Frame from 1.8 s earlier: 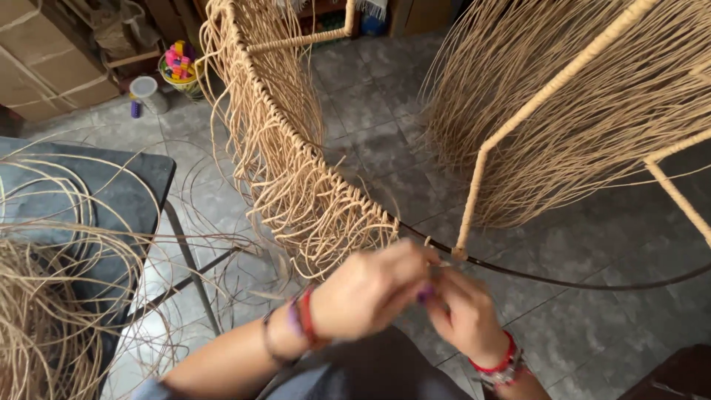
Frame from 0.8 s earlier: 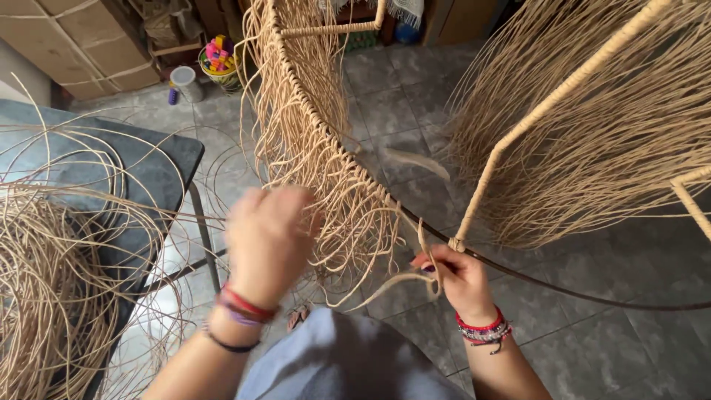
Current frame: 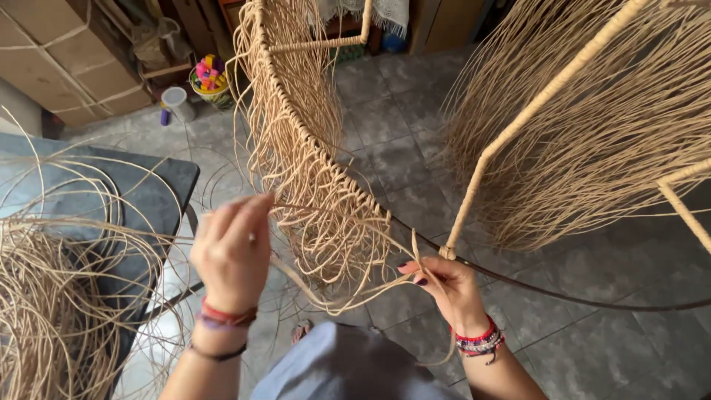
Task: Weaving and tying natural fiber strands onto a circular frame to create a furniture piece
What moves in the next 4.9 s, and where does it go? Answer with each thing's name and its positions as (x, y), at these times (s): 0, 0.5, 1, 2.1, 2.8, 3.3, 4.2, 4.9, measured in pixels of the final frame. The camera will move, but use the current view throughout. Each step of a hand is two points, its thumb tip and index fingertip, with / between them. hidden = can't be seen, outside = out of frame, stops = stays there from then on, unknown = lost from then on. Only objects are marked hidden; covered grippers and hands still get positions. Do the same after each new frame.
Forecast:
tan fiber strand: (394, 272) (393, 277) (389, 283) (404, 236) (401, 245) (345, 228) hidden hidden
left hand: (292, 202)/(258, 221) (302, 229)/(311, 206) (343, 246)/(356, 238) (403, 174)/(405, 183) (370, 277)/(380, 297) (313, 229)/(314, 257) (299, 295)/(306, 269) outside
right hand: (416, 275)/(411, 273) (414, 280)/(403, 275) (413, 281)/(400, 274) (410, 284)/(398, 282) (380, 295)/(371, 277) (408, 249)/(408, 245) (320, 306)/(307, 288) (6, 367)/outside

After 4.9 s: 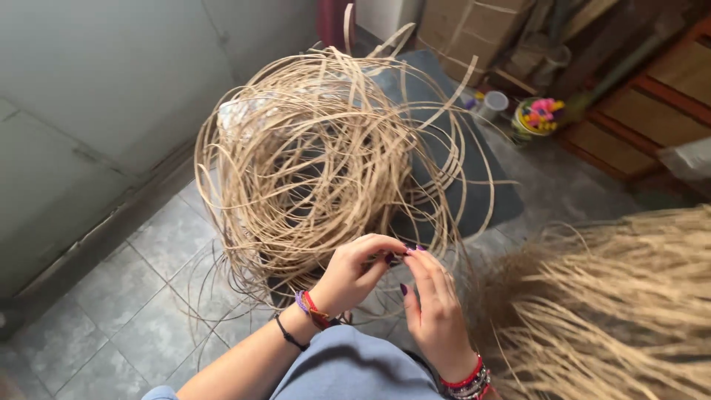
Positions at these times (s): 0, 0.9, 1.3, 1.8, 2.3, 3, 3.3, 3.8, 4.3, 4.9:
tan fiber strand: hidden (387, 128) (421, 196) (420, 147) (474, 152) (444, 149) (533, 222) (537, 265) (541, 307) outside
left hand: (383, 261)/(404, 251) (374, 196)/(397, 191) (372, 133)/(381, 138) (393, 173)/(423, 179) (421, 244)/(424, 248) (427, 175)/(452, 187) (428, 274)/(430, 283) (446, 321)/(445, 328) (496, 371)/(482, 393) outside
right hand: (411, 287)/(406, 257) (395, 150)/(393, 144) (460, 217)/(455, 214) (438, 219)/(424, 218) (474, 207)/(455, 206) (455, 277)/(443, 286) (498, 244)/(477, 224) (532, 300)/(514, 270) (528, 360)/(521, 327) outside

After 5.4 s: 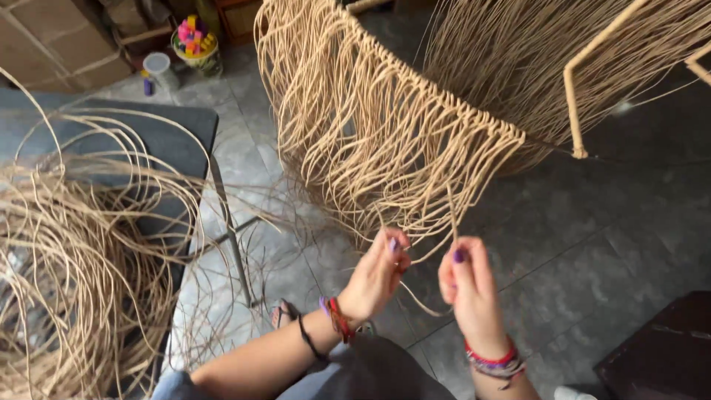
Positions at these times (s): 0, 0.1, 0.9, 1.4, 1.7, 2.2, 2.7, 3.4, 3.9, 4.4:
tan fiber strand: (428, 309) (430, 331) (455, 264) (466, 286) (481, 256) (479, 252) (460, 246) (422, 262) (470, 226) (495, 212)
left hand: (394, 245)/(409, 251) (402, 240)/(422, 244) (465, 246)/(491, 232) (451, 278)/(465, 263) (382, 198)/(391, 204) (398, 231)/(403, 229) (384, 228)/(393, 221) (419, 265)/(441, 239) (419, 201)/(419, 201) (437, 204)/(439, 198)
right hand: (459, 251)/(450, 258) (454, 267)/(449, 270) (455, 282)/(446, 294) (475, 291)/(470, 293) (548, 312)/(535, 305) (530, 299)/(523, 294) (519, 287)/(509, 289) (441, 271)/(440, 274) (523, 256)/(516, 269) (546, 224)/(541, 233)

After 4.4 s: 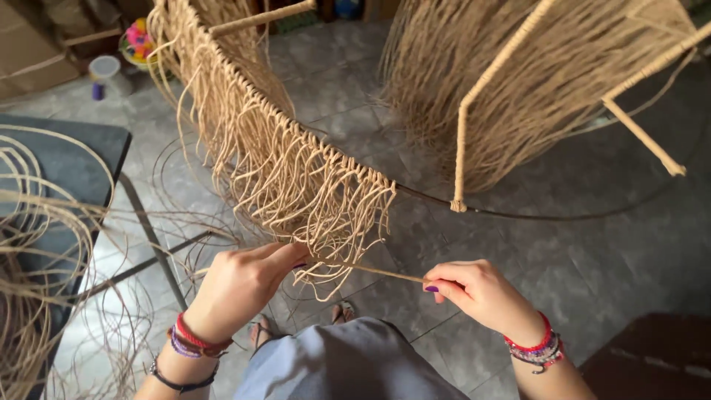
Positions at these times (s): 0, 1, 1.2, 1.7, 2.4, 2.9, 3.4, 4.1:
tan fiber strand: (372, 270) (391, 173) (406, 200) (414, 202) (441, 201) (423, 243) (417, 243) (394, 232)
left hand: (299, 263)/(303, 256) (410, 244)/(405, 186) (413, 222)/(404, 206) (419, 244)/(422, 247) (398, 249)/(407, 241) (401, 209)/(408, 198) (363, 205)/(382, 194) (278, 199)/(280, 171)
right hand: (434, 282)/(429, 291) (418, 174)/(412, 171) (417, 199)/(414, 183) (421, 254)/(420, 245) (425, 234)/(417, 240) (410, 232)/(405, 236) (398, 236)/(394, 233) (397, 234)/(388, 232)

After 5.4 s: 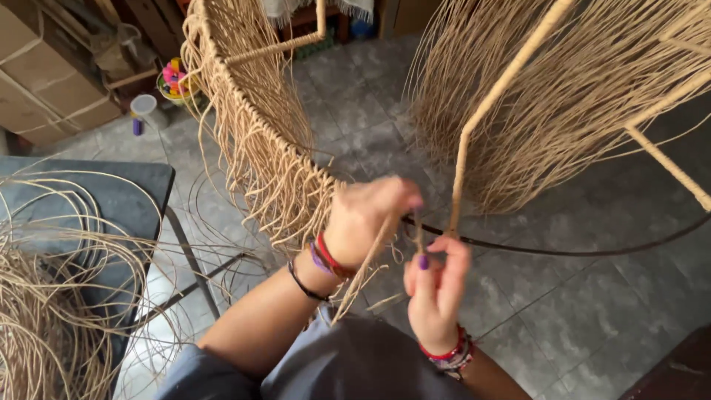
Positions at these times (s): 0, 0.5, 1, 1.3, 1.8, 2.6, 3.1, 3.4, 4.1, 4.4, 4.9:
tan fiber strand: (419, 236) (400, 212) (409, 225) (398, 228) (363, 216) hidden hidden hidden hidden hidden hidden
left hand: (414, 203)/(415, 209) (397, 153)/(394, 164) (373, 253)/(387, 251) (371, 260)/(373, 283) (332, 234)/(336, 248) (269, 296)/(282, 280) outside outside outside outside outside
right hand: (425, 261)/(429, 253) (404, 250)/(390, 259) (407, 265)/(394, 268) (424, 253)/(421, 240) (411, 220)/(414, 220) (302, 304)/(285, 289) (45, 396)/(12, 379) outside (23, 250)/outside outside (32, 299)/(37, 309)

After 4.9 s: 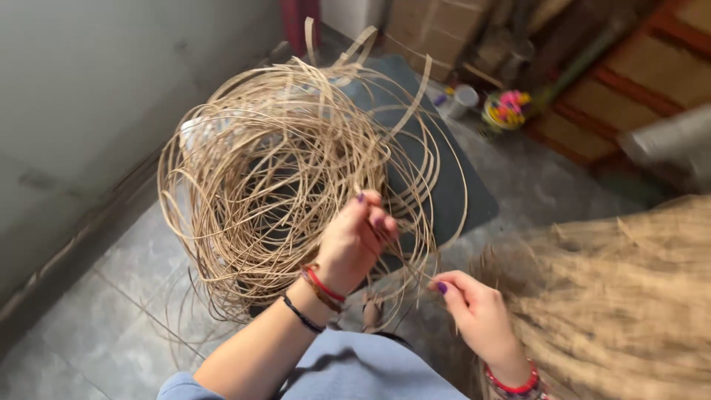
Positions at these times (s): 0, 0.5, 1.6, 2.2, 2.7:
tan fiber strand: (409, 262) (486, 330) outside outside outside
left hand: (366, 200)/(380, 203) (453, 392)/(454, 393) outside outside outside
right hand: (444, 286)/(431, 288) (467, 380)/(480, 357) outside outside outside

